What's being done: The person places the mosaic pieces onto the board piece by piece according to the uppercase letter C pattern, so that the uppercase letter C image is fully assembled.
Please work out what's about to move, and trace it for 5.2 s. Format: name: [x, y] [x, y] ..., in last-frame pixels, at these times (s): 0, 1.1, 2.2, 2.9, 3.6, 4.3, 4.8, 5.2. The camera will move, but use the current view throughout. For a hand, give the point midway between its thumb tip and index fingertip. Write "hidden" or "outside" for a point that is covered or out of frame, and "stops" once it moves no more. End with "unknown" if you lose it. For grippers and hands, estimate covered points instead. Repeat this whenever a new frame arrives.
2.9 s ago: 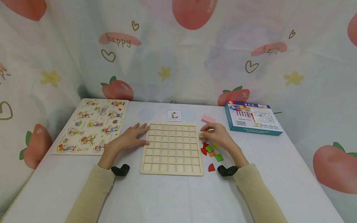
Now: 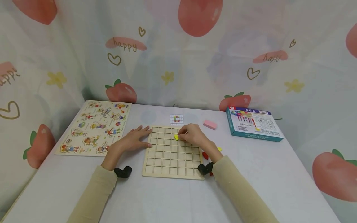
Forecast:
right hand: [184, 136] [188, 136] [209, 140] [213, 146] [214, 149] [212, 148] [212, 147] [211, 144]

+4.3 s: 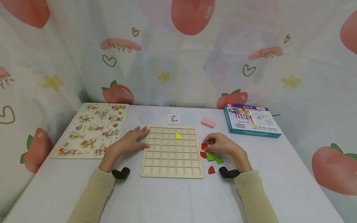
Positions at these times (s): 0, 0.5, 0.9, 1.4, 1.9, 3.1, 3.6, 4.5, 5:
red square tile: [204, 146] [205, 145] [204, 144] [204, 142] [199, 138] [180, 134] [173, 134] stops
right hand: [210, 147] [209, 145] [209, 142] [209, 139] [207, 137] [187, 133] [180, 133] stops

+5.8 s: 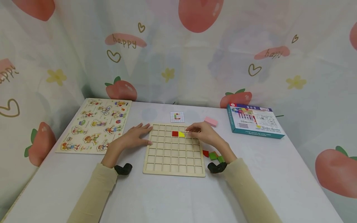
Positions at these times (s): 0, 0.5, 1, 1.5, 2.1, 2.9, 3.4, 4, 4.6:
yellow quarter-circle tile: hidden hidden hidden hidden [221, 149] [223, 147] [217, 141] [201, 135] [186, 133]
right hand: [194, 132] [201, 138] [209, 145] [220, 146] [227, 145] [226, 148] [220, 141] [207, 135] [192, 133]

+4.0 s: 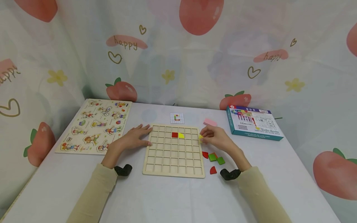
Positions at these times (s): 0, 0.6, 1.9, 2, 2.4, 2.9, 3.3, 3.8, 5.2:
yellow quarter-circle tile: [201, 136] [186, 134] [169, 134] stops
right hand: [207, 136] [192, 134] [175, 132] [175, 132] [174, 132] [174, 132] [179, 132] [189, 136] [216, 151]

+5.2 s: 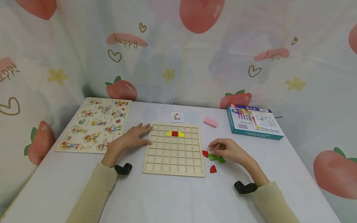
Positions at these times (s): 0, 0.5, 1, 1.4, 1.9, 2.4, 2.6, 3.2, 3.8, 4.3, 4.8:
green square tile: [213, 157] [212, 155] [211, 150] [207, 146] [196, 142] [186, 140] [182, 139] [174, 137] [168, 138] stops
right hand: [216, 150] [216, 154] [216, 149] [211, 144] [202, 140] [193, 138] [189, 137] [181, 137] [175, 138] stops

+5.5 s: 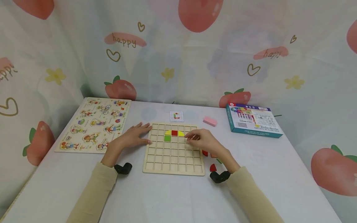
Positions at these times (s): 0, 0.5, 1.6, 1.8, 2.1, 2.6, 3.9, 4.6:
green square tile: [219, 161] [219, 161] [219, 161] [221, 159] [221, 159] [223, 161] [200, 150] [187, 145]
right hand: [192, 140] [204, 145] [223, 154] [226, 156] [225, 159] [226, 158] [207, 147] [193, 144]

